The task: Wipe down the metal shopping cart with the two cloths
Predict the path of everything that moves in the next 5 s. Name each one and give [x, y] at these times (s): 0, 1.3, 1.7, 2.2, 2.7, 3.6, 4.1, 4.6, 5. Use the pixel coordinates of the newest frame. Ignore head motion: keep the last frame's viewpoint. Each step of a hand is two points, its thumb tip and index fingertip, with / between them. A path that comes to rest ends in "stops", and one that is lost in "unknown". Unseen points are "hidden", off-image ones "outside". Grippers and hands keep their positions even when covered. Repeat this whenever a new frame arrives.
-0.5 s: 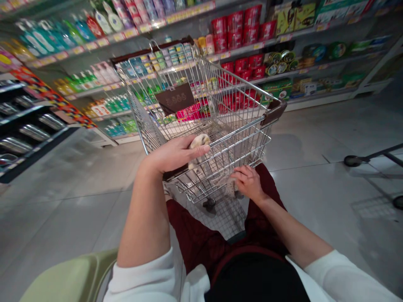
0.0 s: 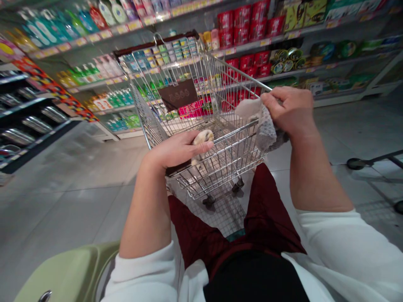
metal shopping cart: [198, 117] [187, 120] [183, 123] stops
grey patterned cloth: [263, 124] [243, 136] [225, 174] [222, 179] [217, 188] [249, 166] [255, 172] [256, 167] [258, 163]
right hand: [260, 95]/[264, 101] [253, 141]/[249, 133] [229, 177]/[224, 177] [226, 183]/[221, 185] [224, 189]/[221, 192] [252, 169]/[248, 165] [263, 166]/[261, 158] unknown

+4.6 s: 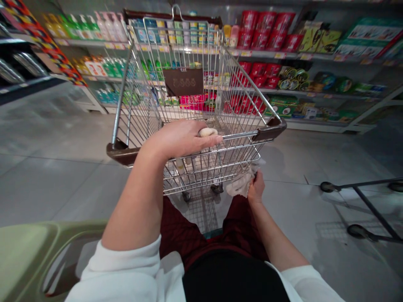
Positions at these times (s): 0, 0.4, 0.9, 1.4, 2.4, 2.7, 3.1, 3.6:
grey patterned cloth: [250, 173] [253, 169] [232, 177] [212, 185] [197, 192] [184, 188] [183, 190] [179, 193]

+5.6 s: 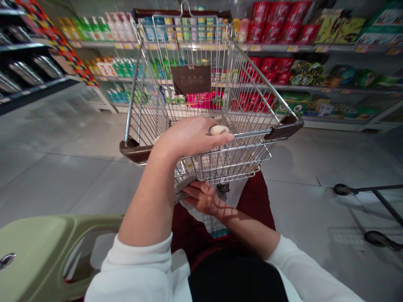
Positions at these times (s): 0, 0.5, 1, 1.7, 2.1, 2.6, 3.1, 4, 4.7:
grey patterned cloth: [183, 188] [186, 196] [193, 189] [206, 186] [213, 184] [215, 192] [224, 179] [225, 183] [241, 180]
right hand: [186, 198]/[183, 192] [196, 201]/[194, 200] [206, 196]/[206, 196] unknown

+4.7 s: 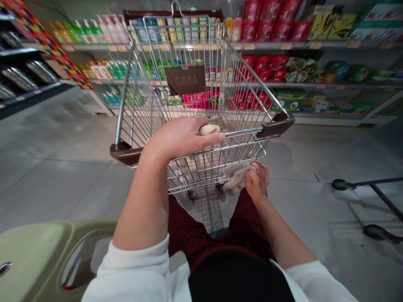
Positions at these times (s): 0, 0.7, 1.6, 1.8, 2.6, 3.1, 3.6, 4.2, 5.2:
metal shopping cart: [195, 105] [198, 103] [197, 104] [197, 104] [196, 105] [196, 104] [199, 108] [203, 104] [198, 113]
cream polka-dot cloth: [209, 129] [210, 128] [210, 129] [210, 129] [209, 129] [209, 129] [208, 131] [212, 128] [150, 136]
grey patterned cloth: [238, 179] [253, 172] [245, 177] [240, 181] [238, 194] [325, 118] [239, 117] [261, 122] [260, 140]
left hand: [227, 136]/[206, 140] [228, 137]/[206, 139] [227, 137]/[207, 139] [227, 137]/[206, 139] [228, 136]/[206, 139] [226, 137]/[206, 139] [224, 137]/[203, 142] [226, 131]/[205, 136] [161, 137]/[158, 142]
right hand: [249, 172]/[244, 174] [261, 172]/[257, 173] [254, 179]/[251, 176] [252, 182]/[251, 181] [247, 180]/[247, 176] [294, 142]/[307, 127] [233, 129]/[233, 130] [273, 105]/[267, 119] [269, 112]/[264, 124]

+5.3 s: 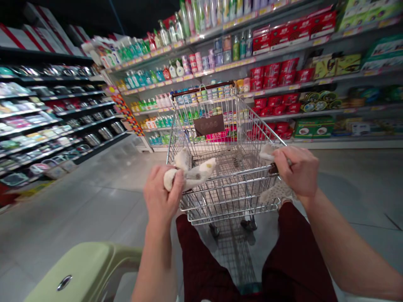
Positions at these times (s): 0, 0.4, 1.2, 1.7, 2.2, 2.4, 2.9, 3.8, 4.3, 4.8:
metal shopping cart: [219, 156] [216, 155] [216, 159] [214, 166] [214, 168] [215, 168] [216, 166] [213, 164] [216, 167] [216, 167]
cream polka-dot cloth: [186, 174] [179, 178] [163, 178] [169, 195] [175, 209] [176, 207] [177, 207] [173, 200] [187, 207] [192, 198]
grey patterned cloth: [273, 174] [271, 175] [263, 188] [265, 192] [266, 193] [266, 193] [267, 192] [264, 198] [268, 203] [266, 202]
left hand: [182, 171]/[181, 176] [175, 170]/[173, 183] [154, 169]/[157, 179] unknown
right hand: [276, 153]/[275, 160] [274, 158]/[272, 161] [259, 173]/[256, 171] [261, 173]/[259, 169] [261, 172]/[259, 169] [262, 173]/[258, 169] [262, 172]/[259, 169] [233, 172]/[238, 172] [233, 173]/[240, 173] [233, 174]/[241, 174]

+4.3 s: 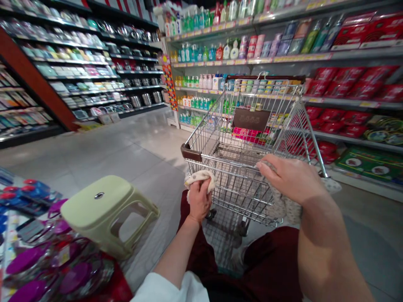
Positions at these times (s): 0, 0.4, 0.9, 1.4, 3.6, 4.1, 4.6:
cream polka-dot cloth: [200, 179] [206, 174] [222, 168] [218, 194] hidden hidden [278, 209]
grey patterned cloth: [285, 204] [282, 202] [284, 201] [285, 195] [306, 184] stops
left hand: [206, 188]/[209, 176] [220, 186]/[220, 175] [234, 186]/[235, 171] [224, 203]/[229, 196] unknown
right hand: [259, 164]/[264, 168] [259, 165]/[265, 169] [260, 163]/[266, 166] [272, 157]/[273, 157] [274, 152]/[279, 162] stops

